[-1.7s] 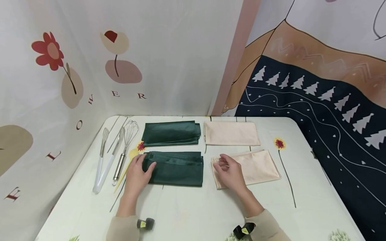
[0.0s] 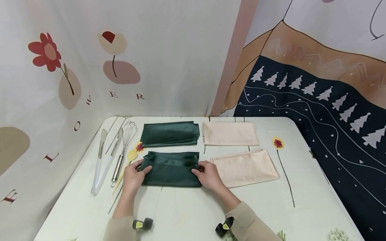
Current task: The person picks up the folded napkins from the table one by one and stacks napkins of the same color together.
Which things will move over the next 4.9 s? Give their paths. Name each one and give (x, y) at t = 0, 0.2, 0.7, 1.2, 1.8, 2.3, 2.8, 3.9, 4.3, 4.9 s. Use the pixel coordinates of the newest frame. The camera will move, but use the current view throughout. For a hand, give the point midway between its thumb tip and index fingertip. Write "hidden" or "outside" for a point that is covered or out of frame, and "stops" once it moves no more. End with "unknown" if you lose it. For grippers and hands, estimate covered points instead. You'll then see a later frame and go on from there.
dark green folded napkin: (171, 169) (170, 168) (170, 169) (170, 170) (170, 168) (172, 159) (172, 147) (172, 135) (171, 133) (170, 132)
left hand: (141, 164) (143, 164) (140, 160) (144, 168) (138, 169) (140, 161) (141, 148) (142, 136) (142, 133) (141, 132)
right hand: (189, 171) (188, 168) (189, 162) (185, 172) (193, 172) (194, 163) (194, 151) (191, 135) (190, 132) (188, 131)

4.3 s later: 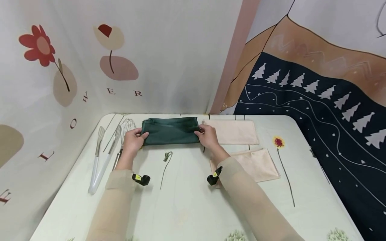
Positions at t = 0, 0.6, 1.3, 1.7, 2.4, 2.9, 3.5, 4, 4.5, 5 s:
left hand: (141, 131) (140, 130) (140, 129) (138, 130) (137, 132) (136, 125) (142, 122) (156, 129) (162, 138) (167, 142)
right hand: (190, 130) (188, 129) (187, 128) (187, 129) (188, 129) (190, 122) (193, 122) (202, 126) (212, 133) (224, 142)

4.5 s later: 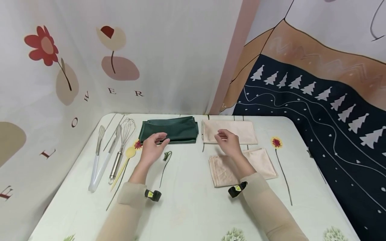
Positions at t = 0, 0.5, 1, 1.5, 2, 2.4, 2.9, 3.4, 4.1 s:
left hand: (162, 138) (167, 142) (173, 146) (184, 151) (191, 155) (198, 157) (209, 157) (211, 165) (211, 164)
right hand: (211, 133) (222, 142) (234, 143) (249, 142) (260, 145) (262, 146) (259, 150) (255, 156) (255, 165)

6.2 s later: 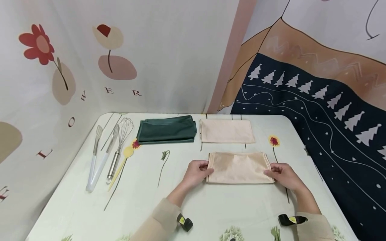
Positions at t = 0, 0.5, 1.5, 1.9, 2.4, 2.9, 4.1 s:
pale pink folded napkin: (239, 168) (236, 163) (232, 148) (231, 142) (230, 135) (228, 130) (227, 129)
left hand: (208, 168) (205, 162) (201, 147) (201, 140) (200, 134) (201, 129) (198, 127)
right hand: (262, 174) (257, 167) (252, 150) (251, 144) (249, 136) (248, 130) (251, 130)

